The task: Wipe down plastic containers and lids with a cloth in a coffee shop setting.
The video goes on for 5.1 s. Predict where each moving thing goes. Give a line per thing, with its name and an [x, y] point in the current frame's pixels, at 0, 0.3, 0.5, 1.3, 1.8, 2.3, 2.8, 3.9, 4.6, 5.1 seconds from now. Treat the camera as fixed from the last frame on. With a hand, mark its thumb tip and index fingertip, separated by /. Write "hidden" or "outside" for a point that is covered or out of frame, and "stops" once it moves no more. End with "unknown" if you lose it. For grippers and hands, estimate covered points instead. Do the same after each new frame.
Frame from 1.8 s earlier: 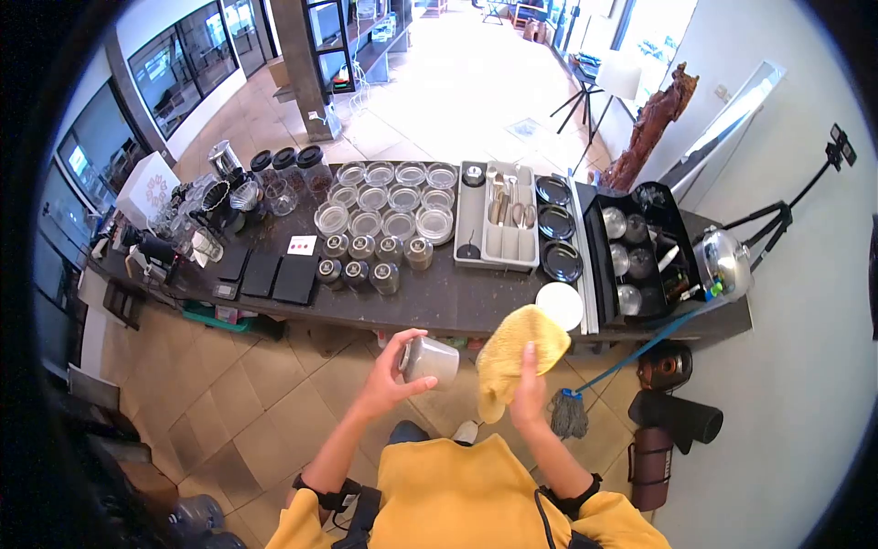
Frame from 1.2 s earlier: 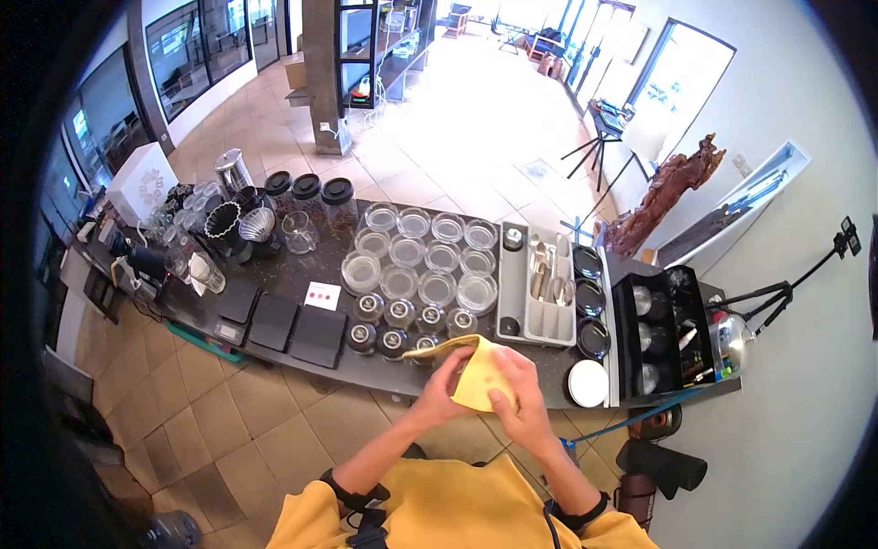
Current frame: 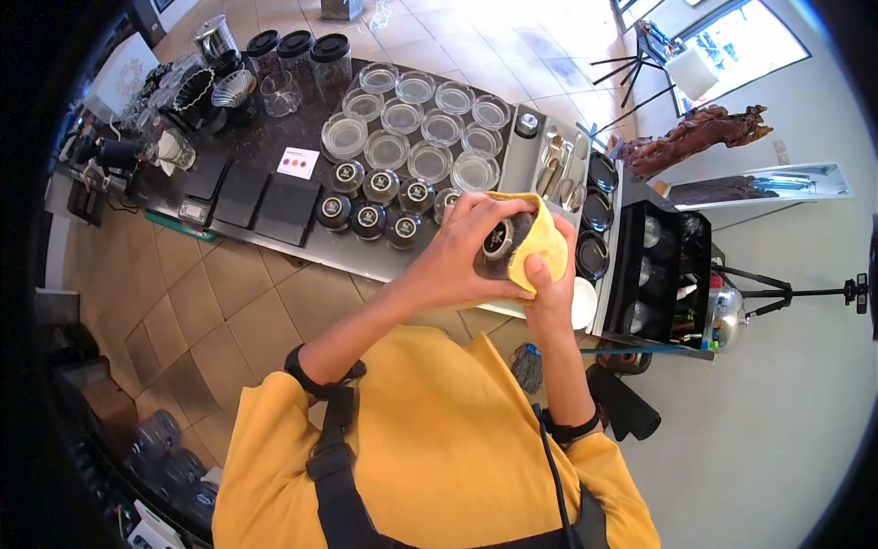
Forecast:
grey ceramic cup: [505, 244] [532, 249] [539, 252] [547, 255] [543, 250] [518, 245] hidden hidden [507, 271] [514, 262]
yellow cloth: [540, 248] [480, 257] [486, 261] [505, 275] [507, 275] [523, 272] [498, 271] [511, 264] [494, 271] [488, 280]
left hand: [519, 291]/[527, 206] [479, 214]/[474, 165] [470, 237]/[477, 234] [467, 283]/[512, 283] [512, 259]/[519, 187] [517, 243]/[530, 202] [495, 208]/[521, 217] [509, 214]/[525, 219] [500, 233]/[516, 191] [499, 255]/[504, 193]
right hand: [530, 257]/[543, 215] [579, 259]/[555, 214] [588, 260]/[551, 217] [591, 264]/[535, 229] [578, 263]/[533, 226] [521, 273]/[535, 233] [474, 302]/[517, 244] [514, 252]/[520, 226] [531, 247]/[519, 228] [547, 239]/[517, 226]

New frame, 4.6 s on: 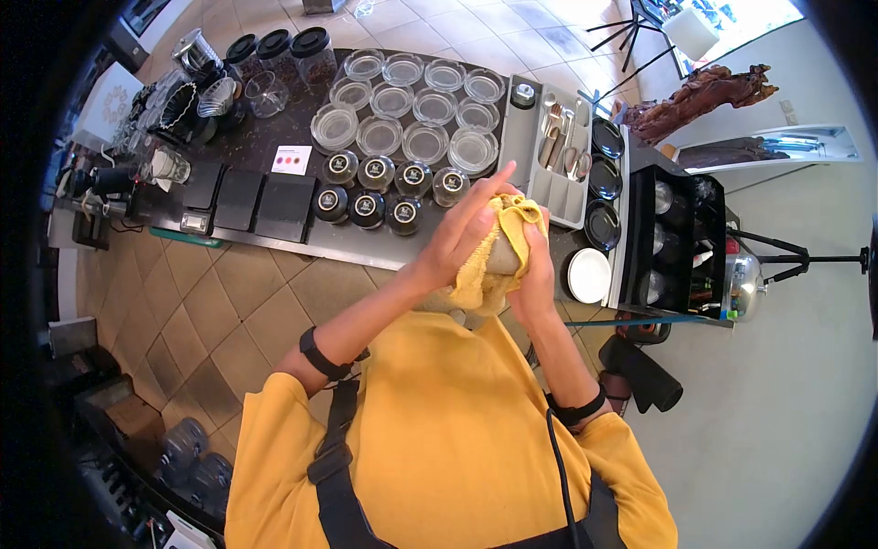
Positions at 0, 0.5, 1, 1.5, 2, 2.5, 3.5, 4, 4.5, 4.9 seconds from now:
grey ceramic cup: [505, 251] [512, 241] [507, 254] [510, 249] [513, 244] [513, 237] [496, 241] [449, 213] [463, 220] [471, 217]
yellow cloth: [491, 253] [486, 263] [490, 257] [503, 261] [479, 278] [476, 274] [514, 239] [531, 235] [533, 232] [488, 256]
left hand: [492, 213]/[508, 165] [492, 236]/[494, 168] [499, 189]/[521, 193] [517, 263]/[536, 225] [493, 208]/[517, 180] [467, 213]/[476, 171] [492, 274]/[501, 202] [406, 220]/[441, 165] [442, 242]/[452, 173] [457, 254]/[455, 173]
right hand: [530, 224]/[516, 204] [547, 214]/[514, 202] [535, 231]/[516, 214] [542, 223]/[515, 211] [547, 222]/[515, 204] [555, 219]/[520, 206] [554, 211]/[510, 195] [591, 223]/[581, 205] [564, 221]/[540, 219] [507, 260]/[495, 244]

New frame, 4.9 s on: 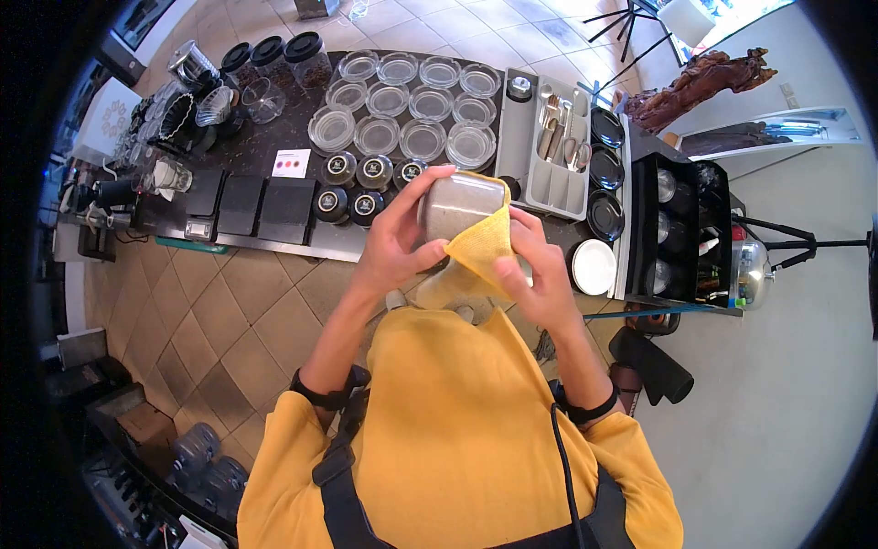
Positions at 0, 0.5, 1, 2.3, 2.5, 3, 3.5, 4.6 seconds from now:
grey ceramic cup: [462, 210] [486, 227] [475, 232] [488, 221] [477, 217] [483, 223] [493, 240] [497, 243]
yellow cloth: [481, 248] [522, 250] [496, 269] [505, 257] [513, 226] [485, 269] [521, 256] [523, 285]
left hand: [449, 248]/[446, 167] [475, 278]/[495, 207] [469, 271]/[480, 193] [485, 267]/[506, 194] [475, 220]/[479, 187] [477, 263]/[502, 210] [484, 274]/[510, 220] [497, 287]/[508, 206]
right hand: [500, 251]/[489, 236] [550, 237]/[503, 234] [484, 270]/[480, 263] [517, 231]/[494, 212] [479, 254]/[475, 233] [531, 219]/[493, 210] [533, 231]/[505, 259] [544, 253]/[506, 232]

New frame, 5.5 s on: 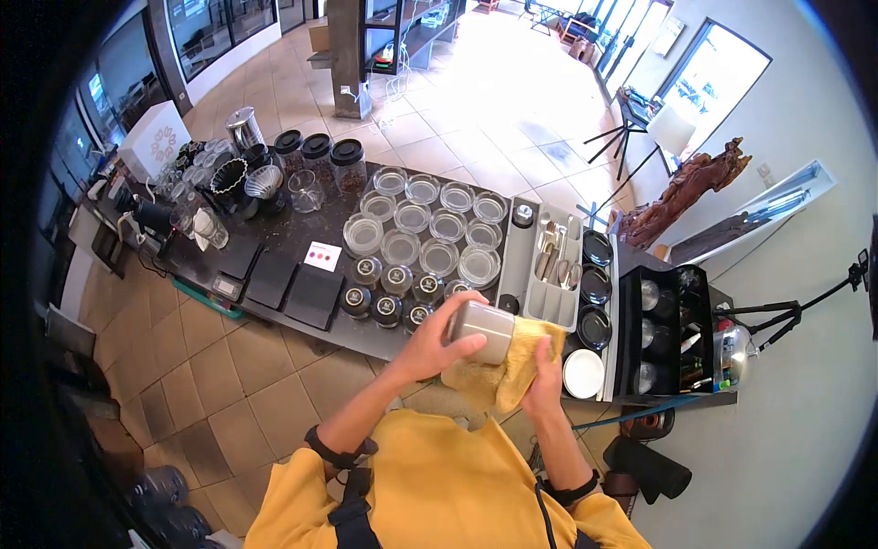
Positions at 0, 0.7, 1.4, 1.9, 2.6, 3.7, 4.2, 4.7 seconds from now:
grey ceramic cup: [480, 332] [472, 343] [495, 350] [501, 344] [495, 322] [490, 369] [486, 378] [464, 336]
yellow cloth: [519, 364] [497, 342] [527, 345] [494, 386] [551, 340] [491, 396] [473, 405] [501, 411]
left hand: [487, 346]/[486, 306] [474, 336]/[480, 323] [521, 363]/[507, 316] [513, 384]/[527, 338] [515, 366]/[491, 301] [508, 376]/[488, 332] [481, 388]/[500, 338] [466, 354]/[475, 315]
right hand: [530, 339]/[511, 334] [475, 358]/[490, 334] [531, 336]/[523, 321] [548, 323]/[517, 315] [556, 365]/[554, 321] [520, 348]/[490, 348] [507, 341]/[478, 346] [514, 381]/[506, 385]

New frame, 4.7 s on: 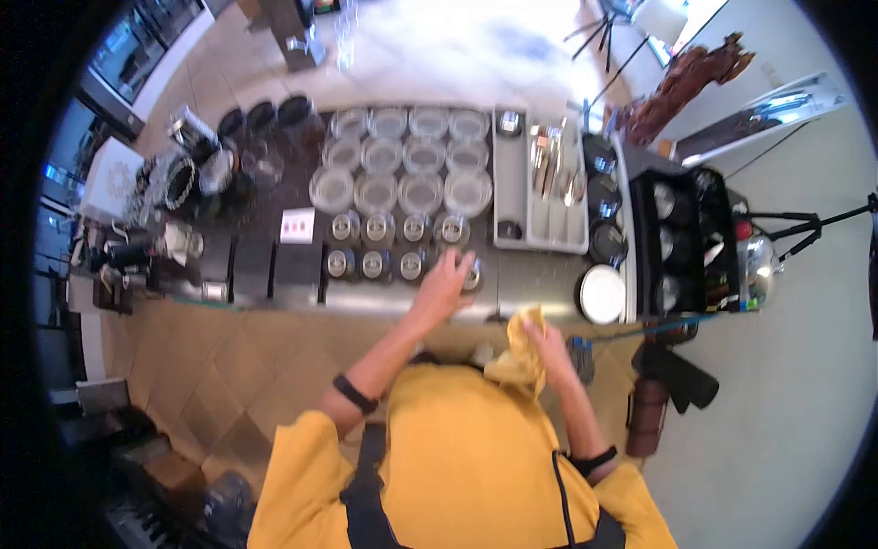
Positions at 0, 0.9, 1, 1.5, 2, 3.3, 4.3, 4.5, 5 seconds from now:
yellow cloth: [519, 357] [492, 330] [489, 330] [489, 327] [488, 326] [470, 307] [470, 324] [448, 347] [397, 360]
left hand: [469, 300]/[471, 255] [463, 297]/[459, 255] [462, 296]/[460, 254] [462, 294]/[462, 256] [452, 295]/[448, 258] [420, 286]/[413, 251] [436, 312]/[434, 284] [438, 331]/[440, 319] [397, 351]/[395, 345]
right hand: [527, 322]/[519, 326] [472, 304]/[481, 273] [470, 304]/[478, 272] [465, 302]/[473, 273] [470, 285]/[472, 278] [456, 285]/[471, 268] [461, 309]/[469, 318] [435, 333]/[447, 337] [403, 365]/[422, 363]

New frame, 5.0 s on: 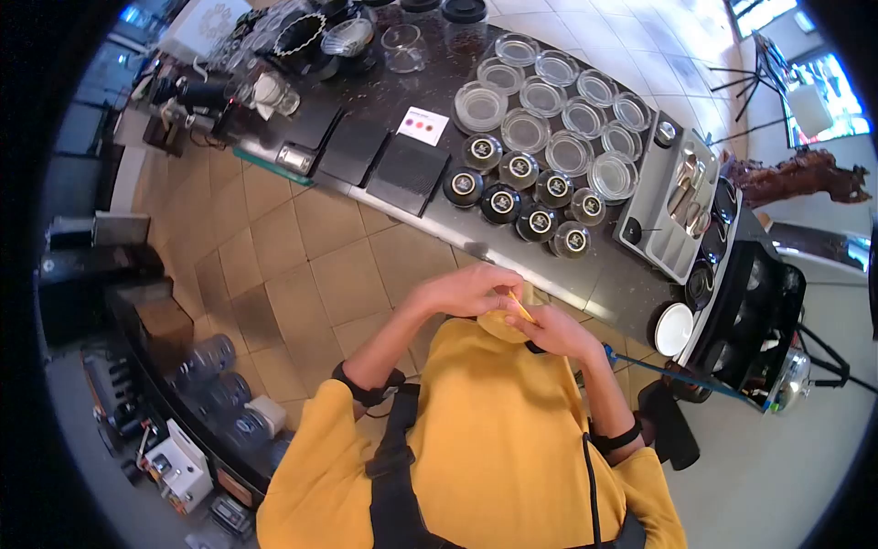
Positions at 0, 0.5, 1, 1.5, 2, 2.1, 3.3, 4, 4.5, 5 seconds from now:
yellow cloth: [505, 316] [451, 335] [331, 420] [230, 420] [164, 347] [154, 340] [127, 366] [141, 384] [148, 387] [149, 389]
left hand: [515, 308]/[512, 300] [429, 336]/[426, 336] [267, 454]/[271, 450] [213, 457]/[217, 456] [167, 402]/[171, 402] [160, 395]/[164, 394] [137, 399]/[140, 398] [153, 414]/[156, 412] [161, 415]/[165, 415] [155, 397]/[157, 406]
right hand: [509, 323]/[522, 327] [491, 332]/[487, 322] [381, 362]/[383, 349] [229, 351]/[236, 348] [160, 296]/[167, 295] [149, 288]/[157, 285] [118, 339]/[121, 337] [131, 370]/[133, 369] [140, 381]/[142, 380] [143, 376]/[143, 384]

